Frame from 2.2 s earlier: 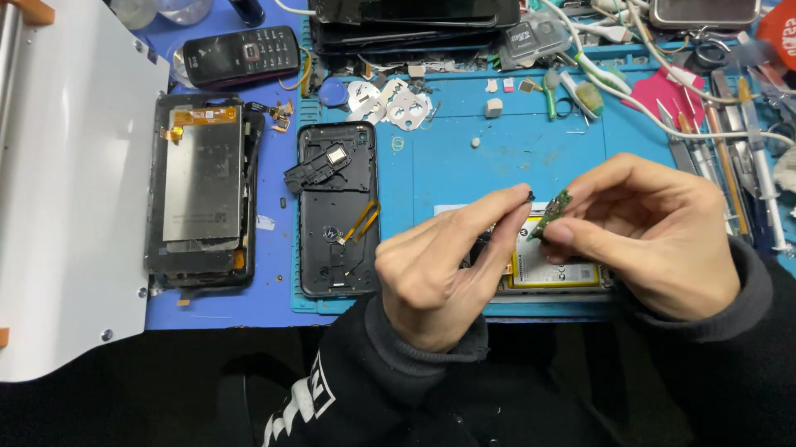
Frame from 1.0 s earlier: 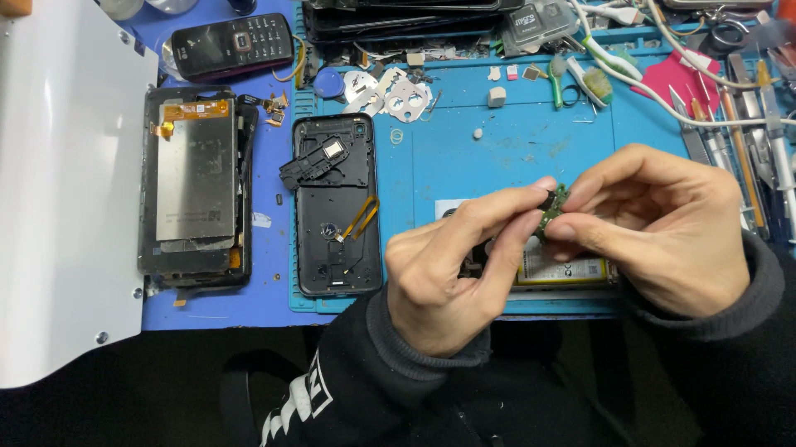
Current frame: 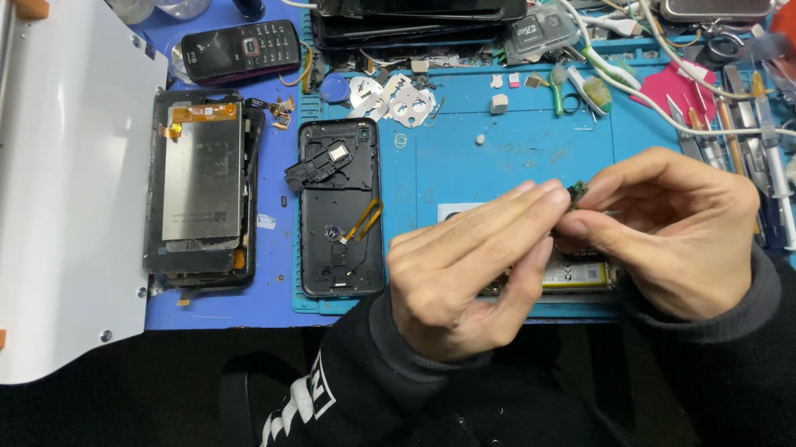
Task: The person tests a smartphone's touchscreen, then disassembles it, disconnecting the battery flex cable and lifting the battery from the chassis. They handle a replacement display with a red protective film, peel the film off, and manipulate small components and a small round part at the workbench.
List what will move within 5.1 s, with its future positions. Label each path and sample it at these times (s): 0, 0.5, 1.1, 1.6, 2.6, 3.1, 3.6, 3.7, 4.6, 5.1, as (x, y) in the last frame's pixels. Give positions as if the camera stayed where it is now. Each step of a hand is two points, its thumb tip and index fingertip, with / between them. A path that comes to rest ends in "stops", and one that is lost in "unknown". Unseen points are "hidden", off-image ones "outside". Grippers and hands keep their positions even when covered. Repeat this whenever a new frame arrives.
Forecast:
small green circuit board: (576, 195) (563, 207) (558, 227) (470, 217) (342, 202) stops
phone chassis with yellow-edged battery: (553, 267) (553, 267) (553, 267) (553, 267) (553, 267) (553, 267) (553, 267) (553, 267) (527, 249) (513, 275)
left hand: (535, 228)/(555, 189) (535, 235)/(501, 154) (543, 229)/(544, 213) (495, 264)/(491, 235) (294, 265)/(258, 215) unknown
right hand: (579, 216)/(593, 190) (579, 215)/(589, 194) (566, 223)/(574, 198) (534, 238)/(545, 213) (661, 184)/(658, 183) unknown

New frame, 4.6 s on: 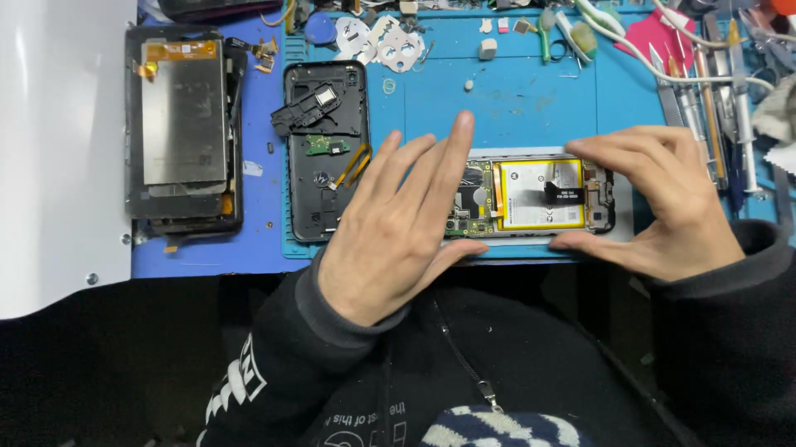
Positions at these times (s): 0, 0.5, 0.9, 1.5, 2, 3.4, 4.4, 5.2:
phone chassis with yellow-edged battery: (516, 196) (506, 220) (509, 216) (505, 217) (521, 207) (547, 198) stops
left hand: (482, 255)/(463, 119) (497, 263)/(457, 166) (495, 266)/(462, 164) (456, 287)/(398, 161) (480, 270)/(466, 128) (521, 252)/(522, 122) (524, 249)/(512, 125) (526, 256)/(520, 129)
right hand: (564, 244)/(581, 147) (529, 285)/(546, 142) (613, 189)/(664, 101) (676, 183)/(680, 134) (571, 251)/(572, 148) (569, 224)/(577, 155) (617, 208)/(657, 137) (610, 225)/(641, 143)

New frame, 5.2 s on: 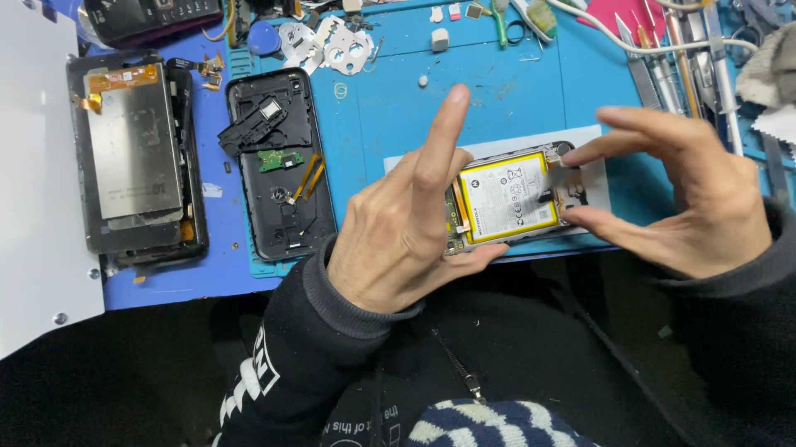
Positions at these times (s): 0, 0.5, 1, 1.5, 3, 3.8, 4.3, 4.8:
phone chassis with yellow-edged battery: (494, 196) (490, 200) (486, 199) (484, 196) (454, 150) (454, 164) (456, 159) (456, 156)
left hand: (494, 249)/(455, 121) (493, 250)/(455, 124) (493, 249)/(446, 122) (493, 244)/(434, 117) (396, 136)/(492, 93) (405, 137)/(503, 121) (407, 131)/(504, 112) (398, 136)/(506, 107)
right hand: (579, 209)/(600, 118) (567, 173)/(571, 148) (554, 168)/(567, 151) (561, 165)/(581, 148) (519, 215)/(506, 135) (506, 232)/(505, 215) (502, 239)/(497, 218) (515, 235)/(502, 214)

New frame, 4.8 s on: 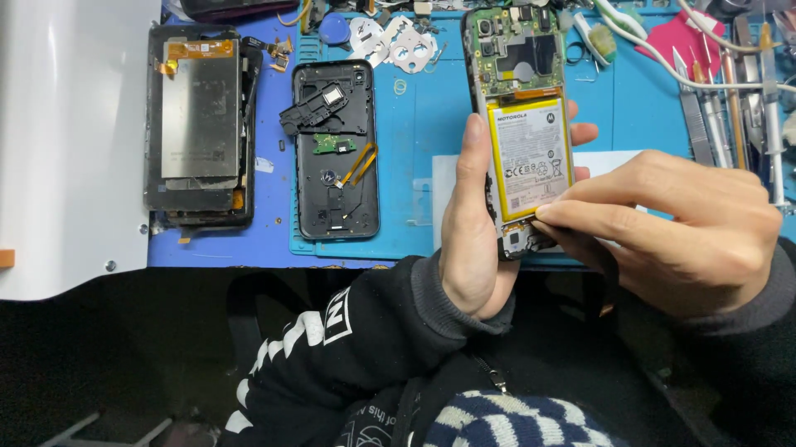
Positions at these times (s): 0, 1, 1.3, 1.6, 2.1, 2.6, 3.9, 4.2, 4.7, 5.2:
phone chassis with yellow-edged battery: (522, 134) (538, 120) (567, 124) (593, 140) (595, 145) (596, 131) (602, 142) (602, 145) (663, 151) hidden
replacement display with red film: hidden hidden hidden hidden hidden hidden (479, 183) (473, 182) (490, 185) (523, 175)
left hand: (461, 122)/(560, 111) (460, 115)/(554, 78) (458, 113)/(560, 71) (491, 129)/(573, 72) (506, 141)/(573, 69) (534, 163)/(555, 52) (553, 231)/(534, 83) (548, 216)/(530, 108) (535, 213)/(519, 126) (539, 213)/(514, 133)
right hand: (556, 227)/(550, 200) (601, 193)/(602, 165) (612, 196)/(609, 165) (617, 207)/(616, 173) (623, 211)/(615, 171) (578, 238)/(678, 73) (650, 233)/(786, 45) (651, 237)/(776, 46) (657, 229)/(778, 29) (697, 203)/outside

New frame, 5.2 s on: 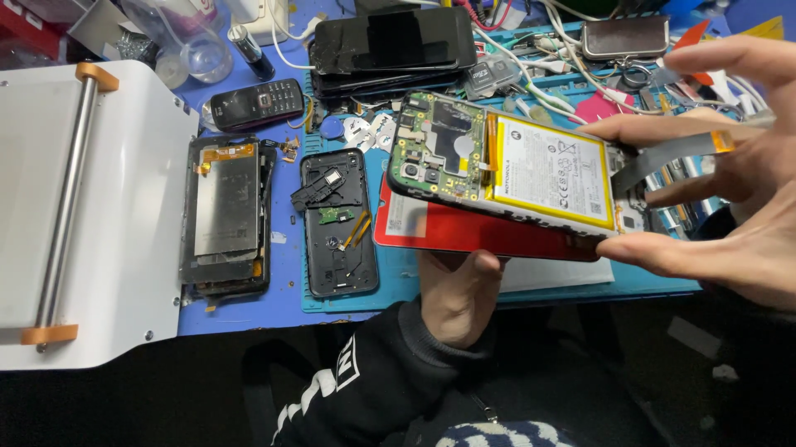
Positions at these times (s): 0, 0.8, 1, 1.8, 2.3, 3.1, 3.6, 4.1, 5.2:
phone chassis with yellow-edged battery: (520, 168) (619, 83) (609, 91) (569, 222) (567, 240) (560, 238) stops
replacement display with red film: (479, 230) (465, 209) (464, 219) (382, 242) (363, 239) (409, 267) (436, 252) (440, 253) (442, 275)
left hand: (496, 257)/(468, 198) (456, 239)/(440, 163) (447, 250)/(448, 168) (317, 241)/(416, 200) (301, 239)/(387, 203) (347, 252)/(452, 231) (379, 239)/(476, 217) (379, 220)/(472, 204) (387, 230)/(435, 202)
right hand: (605, 233)/(674, 60) (675, 211)/(661, 97) (678, 201)/(668, 97) (672, 255)/(652, 207) (673, 234)/(634, 218) (654, 191)/(645, 221) unknown

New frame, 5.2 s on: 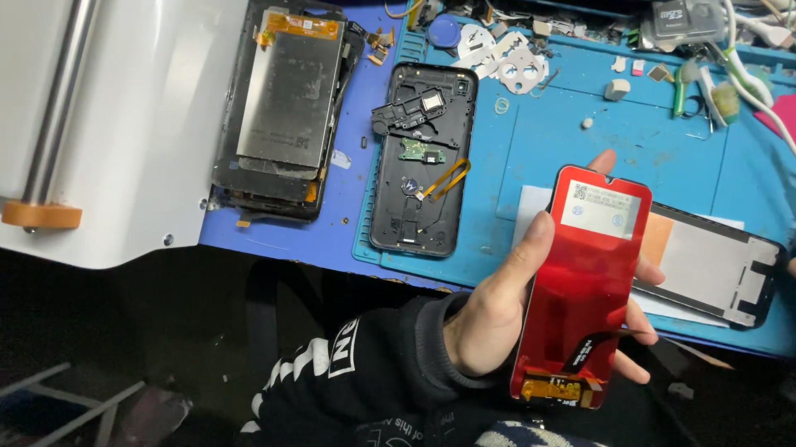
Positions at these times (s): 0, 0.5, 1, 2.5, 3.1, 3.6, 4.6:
replacement display with red film: (581, 288) (585, 281) (585, 285) (588, 290) (600, 290) (591, 297) (609, 284)
metal tweezers: hidden hidden (694, 271) (646, 251) (658, 249) (641, 244) (667, 235)
left hand: (536, 209)/(593, 178) (539, 199)/(600, 175) (539, 196)/(606, 174) (539, 205)/(603, 170) (549, 210)/(608, 181) (538, 229)/(600, 210) (553, 233)/(591, 162)

